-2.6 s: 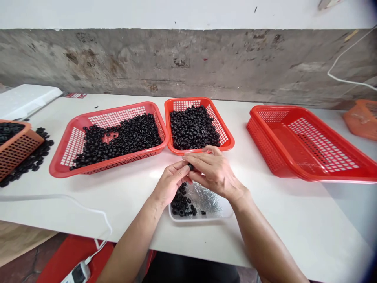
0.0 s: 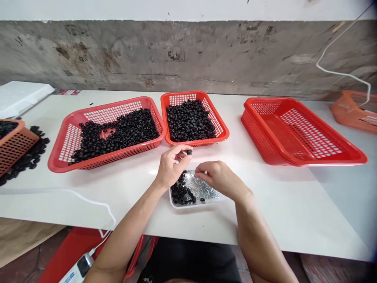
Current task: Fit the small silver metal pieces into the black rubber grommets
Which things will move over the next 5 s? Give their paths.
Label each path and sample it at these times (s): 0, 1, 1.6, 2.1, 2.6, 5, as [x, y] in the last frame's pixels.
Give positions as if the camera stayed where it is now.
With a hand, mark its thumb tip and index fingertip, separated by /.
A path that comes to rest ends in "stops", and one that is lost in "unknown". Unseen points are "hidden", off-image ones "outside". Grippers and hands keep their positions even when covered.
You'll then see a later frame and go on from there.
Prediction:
black rubber grommet: [189, 152] [189, 163] [187, 162] [186, 163] [186, 164] hidden
left hand: [191, 156]/[194, 151] [193, 165]/[196, 163] [193, 164]/[193, 164] [193, 165]/[192, 164] [193, 164]/[192, 165] [189, 160]/[190, 164]
right hand: [196, 172]/[197, 177] [198, 160]/[198, 166] [196, 161]/[194, 164] stops

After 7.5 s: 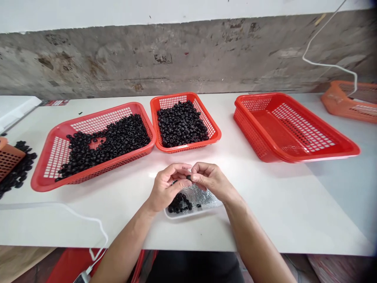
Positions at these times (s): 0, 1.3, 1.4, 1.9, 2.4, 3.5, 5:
black rubber grommet: [189, 178] [187, 168] [190, 167] [186, 171] hidden [187, 172] [186, 170]
left hand: [191, 181]/[191, 169] [180, 167]/[180, 163] [183, 168]/[183, 165] [187, 171]/[189, 169] [187, 171]/[189, 169] [188, 173]/[184, 165] [187, 173]/[188, 170]
right hand: [190, 173]/[195, 178] [190, 173]/[189, 170] [193, 172]/[193, 168] [191, 174]/[187, 171] [195, 172]/[181, 167] [193, 171]/[184, 169] [194, 172]/[184, 167]

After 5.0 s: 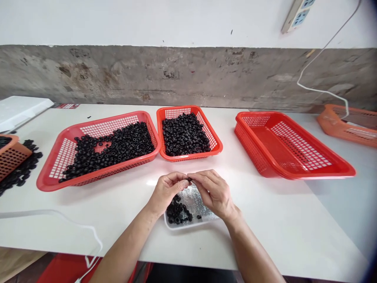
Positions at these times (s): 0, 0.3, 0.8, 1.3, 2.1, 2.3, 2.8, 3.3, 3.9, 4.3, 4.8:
left hand: [190, 182]/[191, 180] [190, 183]/[190, 181] [190, 181]/[193, 179] [191, 180]/[192, 179] [186, 178]/[187, 179] [185, 177]/[186, 177] [184, 192]/[189, 203] [181, 216]/[187, 233] [185, 222]/[188, 234] [188, 233]/[192, 243] [193, 243]/[194, 256]
right hand: [196, 181]/[187, 176] [195, 181]/[186, 177] [195, 180]/[189, 177] [198, 181]/[187, 179] [182, 183]/[180, 170] [180, 178]/[178, 169] [180, 199]/[174, 188] [180, 229]/[174, 213] [183, 230]/[177, 213] [187, 239]/[181, 221] [192, 252]/[184, 230]

